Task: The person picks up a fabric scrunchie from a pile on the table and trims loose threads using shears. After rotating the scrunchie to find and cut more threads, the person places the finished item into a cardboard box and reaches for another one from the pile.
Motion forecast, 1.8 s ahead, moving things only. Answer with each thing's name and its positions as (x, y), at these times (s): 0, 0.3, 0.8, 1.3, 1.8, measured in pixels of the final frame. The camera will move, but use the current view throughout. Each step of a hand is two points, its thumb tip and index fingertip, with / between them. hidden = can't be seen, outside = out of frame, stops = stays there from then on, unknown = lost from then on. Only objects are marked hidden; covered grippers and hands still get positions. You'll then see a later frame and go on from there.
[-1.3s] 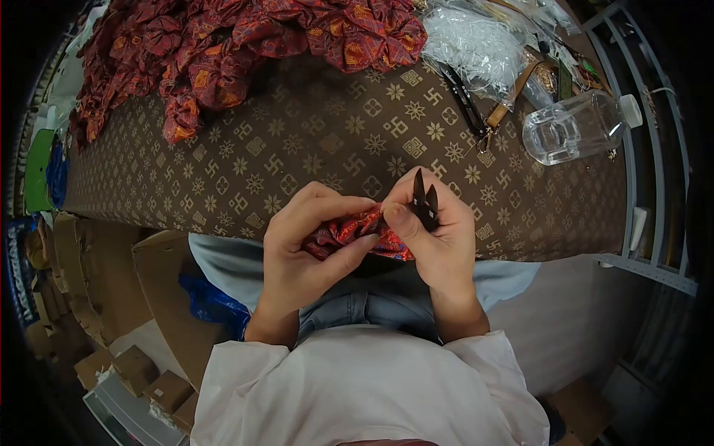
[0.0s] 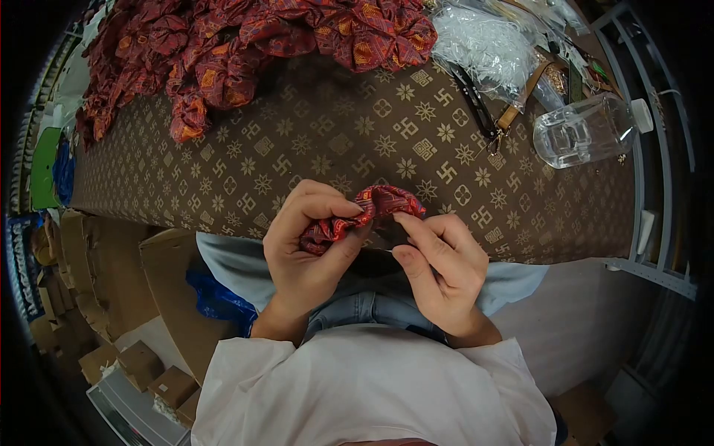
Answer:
small black thread shears: (387, 233) (385, 226) (384, 222) (485, 205) (441, 223)
right hand: (393, 249)/(403, 217) (393, 244)/(401, 213) (388, 238)/(398, 209) (481, 216)/(474, 177) (402, 212)/(411, 202)

